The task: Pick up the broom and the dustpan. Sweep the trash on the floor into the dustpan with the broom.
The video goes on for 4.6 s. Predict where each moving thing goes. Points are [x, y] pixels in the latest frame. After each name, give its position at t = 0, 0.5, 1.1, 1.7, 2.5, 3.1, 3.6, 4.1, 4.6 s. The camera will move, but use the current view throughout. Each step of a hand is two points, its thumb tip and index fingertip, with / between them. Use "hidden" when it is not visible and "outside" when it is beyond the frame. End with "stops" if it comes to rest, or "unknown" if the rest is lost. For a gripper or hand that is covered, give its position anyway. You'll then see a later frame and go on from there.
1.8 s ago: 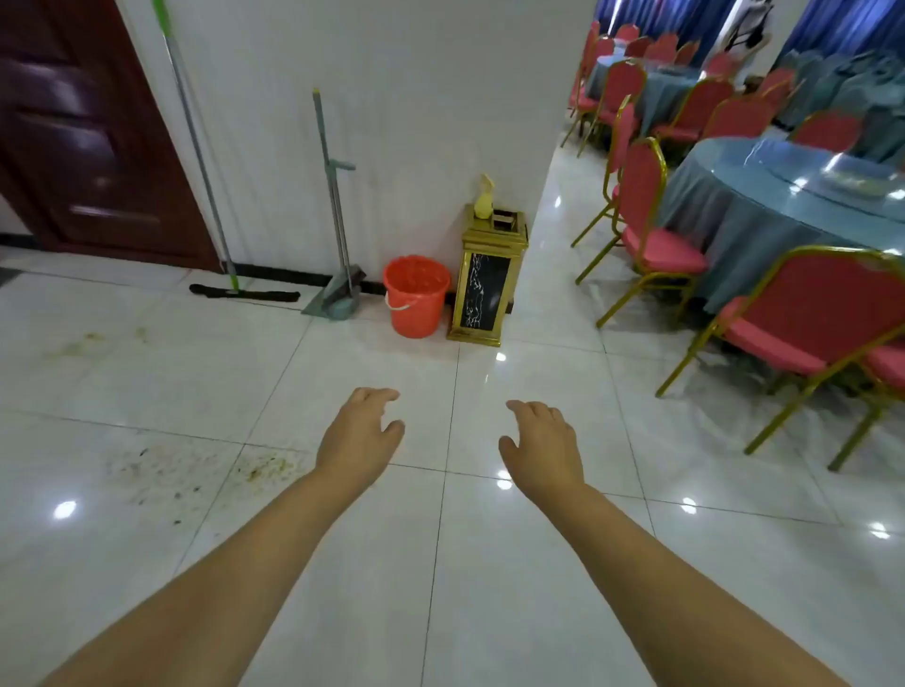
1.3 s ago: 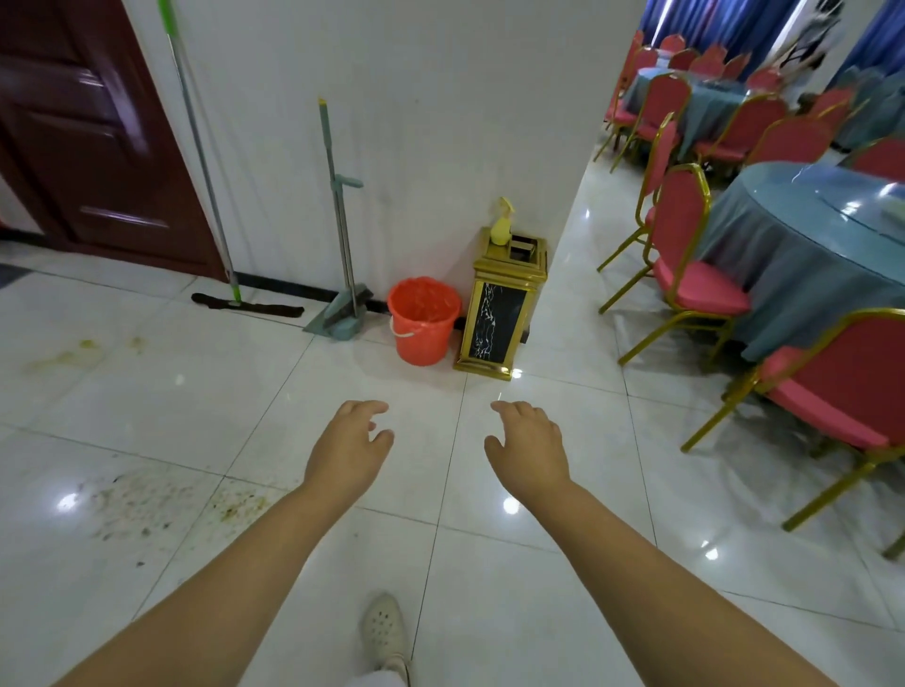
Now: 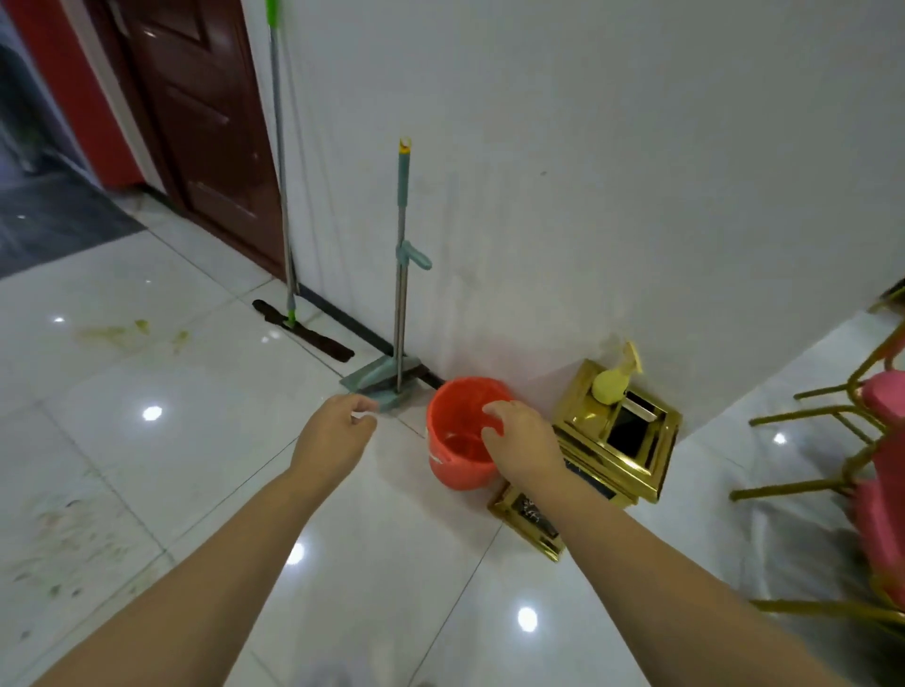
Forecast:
teal broom with yellow-tipped handle: [400, 283] [400, 283] [400, 283] [395, 286] [353, 315] [303, 343] [226, 444] [162, 556] outside
teal long-handled dustpan: [379, 377] [379, 377] [376, 260] [378, 264] [398, 291] [283, 310] [222, 439] [179, 667] outside
left hand: [369, 413]/[376, 401] [402, 293]/[405, 286] [412, 244]/[409, 247] [419, 254]/[414, 259] [389, 271]/[390, 279] [343, 308]/[333, 312] [313, 391]/[293, 399] [289, 508]/[263, 524] outside
right hand: [485, 424]/[483, 404] [474, 308]/[467, 303] [453, 246]/[449, 247] [456, 249]/[451, 250] [399, 230]/[394, 235] [328, 253]/[337, 274] [310, 347]/[312, 349] [274, 471]/[288, 473] outside

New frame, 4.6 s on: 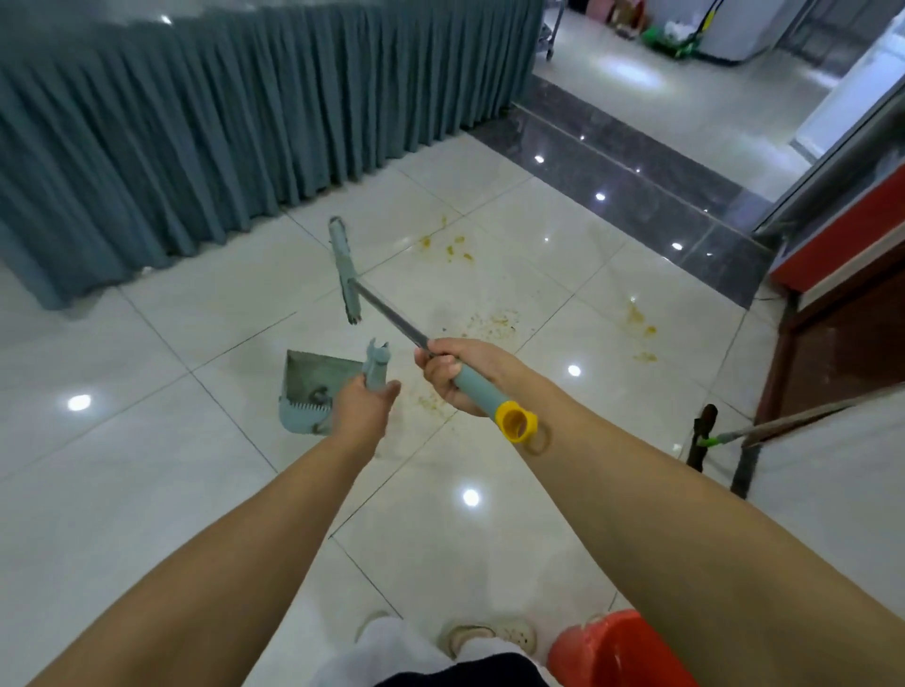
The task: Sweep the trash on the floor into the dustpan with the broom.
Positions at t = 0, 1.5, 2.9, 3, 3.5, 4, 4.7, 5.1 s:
teal broom with yellow-tipped handle: [403, 327] [340, 392] [383, 522] [381, 546] [473, 467] [547, 364] [514, 365] [461, 344]
teal long-handled dustpan: [317, 391] [215, 429] [230, 522] [223, 553] [385, 508] [483, 402] [468, 379] [398, 356]
left hand: [396, 380]/[388, 386] [262, 392]/[267, 397] [276, 496]/[280, 502] [275, 515]/[280, 522] [357, 478]/[378, 502] [461, 387]/[473, 403] [447, 365]/[464, 379] [380, 338]/[396, 355]
right hand: [425, 349]/[424, 355] [365, 384]/[369, 377] [414, 499]/[411, 503] [412, 520]/[408, 523] [498, 437]/[500, 438] [571, 347]/[563, 354] [526, 358]/[524, 360] [485, 332]/[480, 334]

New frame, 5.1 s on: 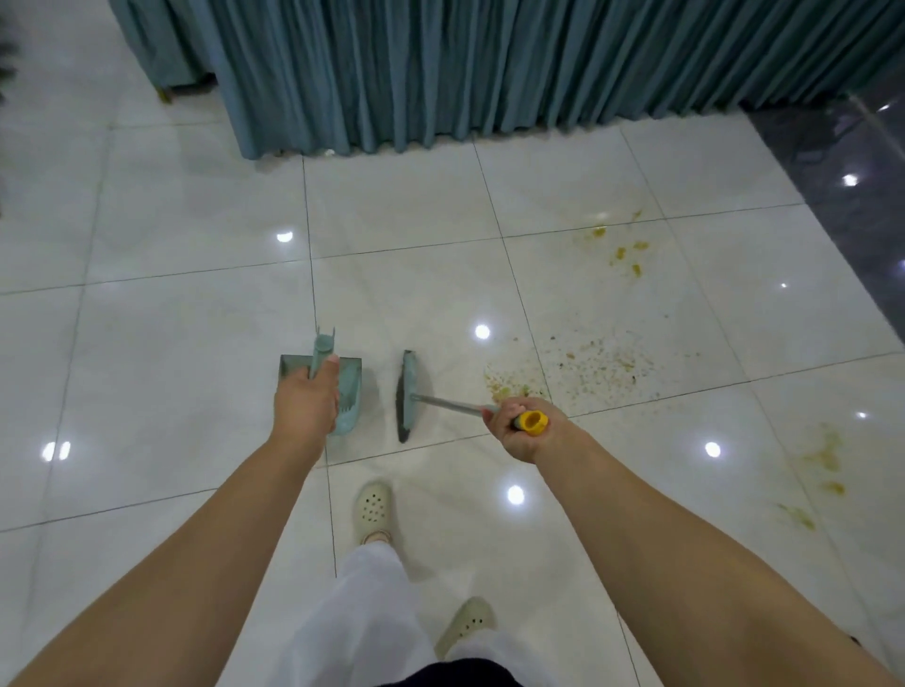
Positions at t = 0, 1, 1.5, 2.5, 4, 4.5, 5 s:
teal broom with yellow-tipped handle: [455, 405] [378, 277] [430, 249] [564, 214] [617, 173] [659, 190] [708, 203]
teal long-handled dustpan: [337, 387] [260, 211] [290, 177] [484, 129] [565, 87] [622, 81] [676, 101]
yellow-green crumb trash: [573, 375] [573, 375] [573, 375] [573, 375] [573, 375] [573, 375] [597, 311]
left hand: [330, 354]/[332, 386] [280, 206]/[280, 229] [332, 171]/[331, 188] [488, 111]/[478, 127] [576, 71]/[563, 76] [641, 70]/[626, 78] [697, 82]/[679, 97]
right hand: [500, 407]/[495, 404] [418, 280]/[416, 284] [472, 250]/[469, 254] [598, 226]/[592, 228] [643, 189]/[630, 196] [692, 204]/[677, 214] [730, 223]/[730, 219]

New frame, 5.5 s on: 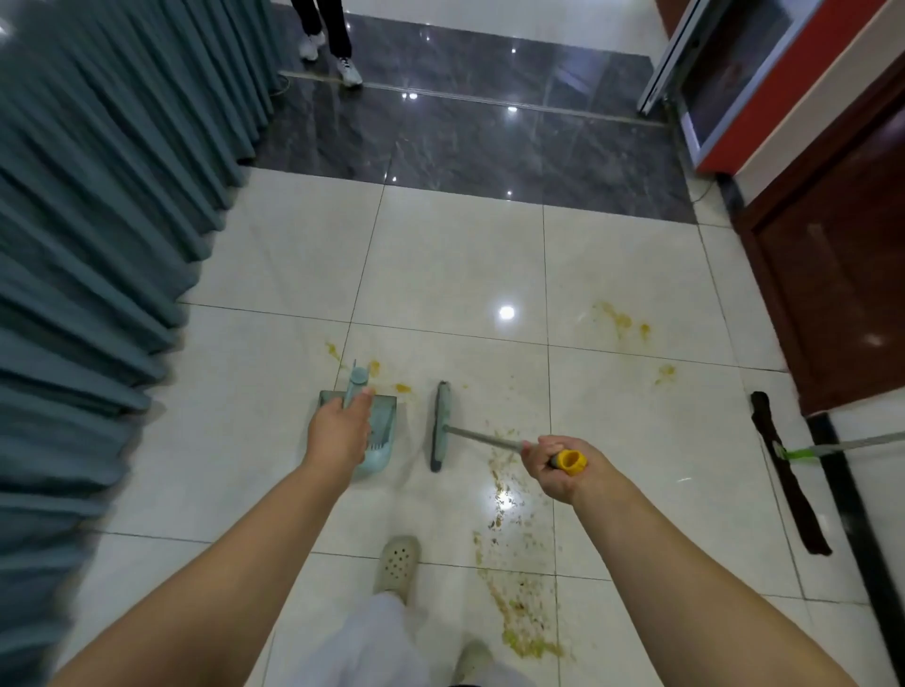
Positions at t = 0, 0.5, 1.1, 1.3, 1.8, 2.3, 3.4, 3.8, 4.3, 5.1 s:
teal broom with yellow-tipped handle: [491, 441] [545, 434] [498, 346] [502, 340] [576, 412] [636, 546] outside [734, 666] [774, 557] outside
teal long-handled dustpan: [371, 426] [358, 339] [407, 317] [417, 312] [472, 347] [546, 497] outside outside [705, 613] outside
yellow-green crumb trash: [515, 559] [509, 524] [510, 496] [510, 496] [539, 527] [549, 609] [530, 647] [536, 610] [536, 610] [547, 631]
left hand: [365, 386]/[368, 413] [385, 324]/[386, 344] [410, 294]/[402, 317] [423, 292]/[414, 314] [482, 333]/[476, 356] [547, 464]/[540, 497] outside [578, 653]/[570, 686] [685, 605]/[699, 636] outside
right hand: [537, 442]/[530, 442] [603, 450]/[593, 453] [537, 352]/[532, 351] [536, 353]/[531, 352] [625, 440]/[611, 433] [698, 590]/[673, 569] outside outside [789, 578]/[776, 578] outside

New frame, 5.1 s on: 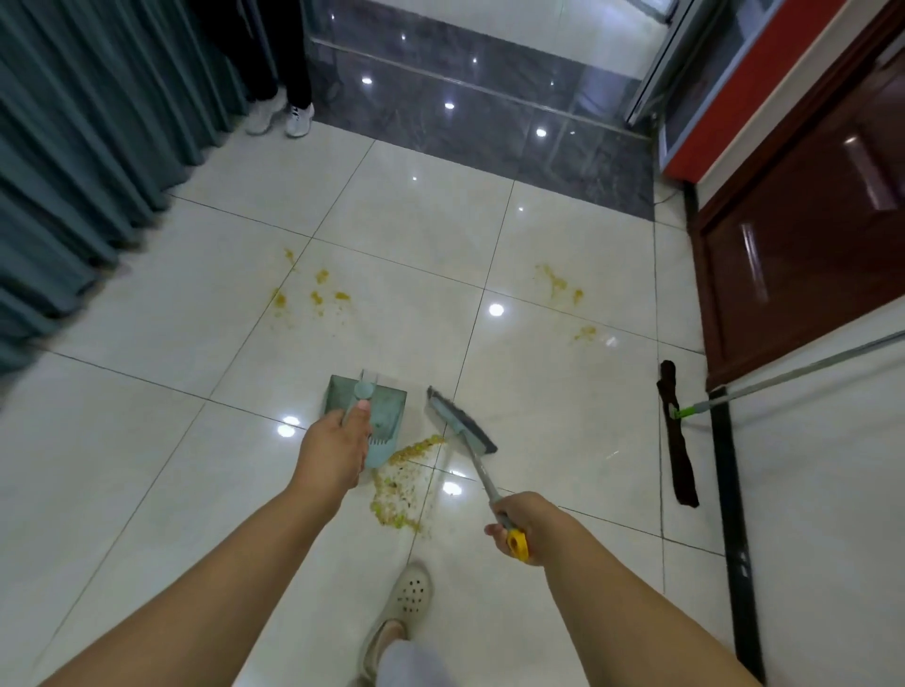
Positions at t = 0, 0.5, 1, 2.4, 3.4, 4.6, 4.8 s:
teal broom with yellow-tipped handle: [484, 479] [518, 511] [670, 416] [599, 259] [576, 257] [582, 420] [547, 405]
teal long-handled dustpan: [373, 415] [396, 487] [561, 412] [530, 263] [552, 283] [611, 579] [602, 562]
yellow-green crumb trash: [399, 484] [406, 493] [423, 473] stops
left hand: [361, 396]/[369, 431] [387, 445]/[399, 487] [544, 390]/[560, 425] [524, 242]/[524, 270] [536, 279]/[553, 292] [588, 584]/[622, 583] [589, 587]/[617, 582]
right hand: [499, 516]/[497, 524] [543, 539]/[540, 546] [686, 423]/[679, 427] [618, 265]/[617, 269] [585, 267]/[584, 273] [588, 409]/[595, 408] [555, 398]/[564, 398]

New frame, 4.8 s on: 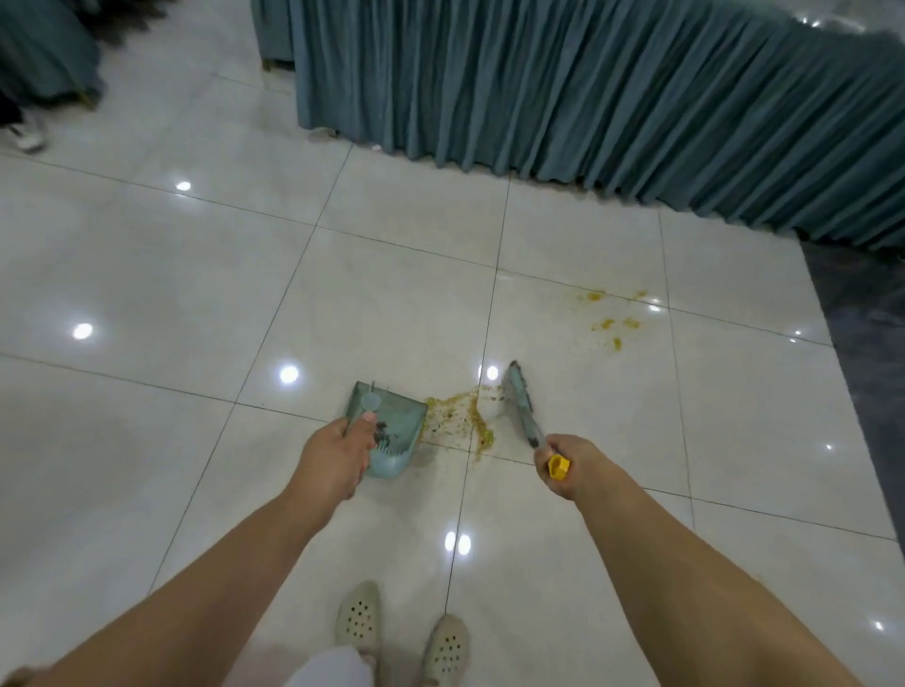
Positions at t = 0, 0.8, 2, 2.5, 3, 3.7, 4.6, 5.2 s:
teal broom with yellow-tipped handle: [534, 432] [532, 514] [566, 548] [574, 564] [442, 599] [315, 615] [416, 576] [511, 622]
teal long-handled dustpan: [389, 428] [409, 506] [401, 562] [396, 554] [265, 600] [114, 548] [197, 564] [364, 603]
yellow-green crumb trash: [460, 419] [438, 446] [480, 505] [479, 533] [376, 542] [421, 461] stops
left hand: [369, 409]/[372, 443] [384, 477]/[398, 516] [377, 529]/[387, 559] [362, 528]/[370, 559] [247, 554]/[246, 602] [88, 506]/[112, 542] [173, 523]/[191, 554] [336, 574]/[357, 607]
right hand: [544, 445]/[545, 448] [554, 540]/[559, 557] [617, 578]/[606, 574] [600, 597]/[600, 607] [454, 630]/[452, 637] [368, 641]/[354, 655] [485, 579]/[471, 598] [581, 611]/[576, 635]

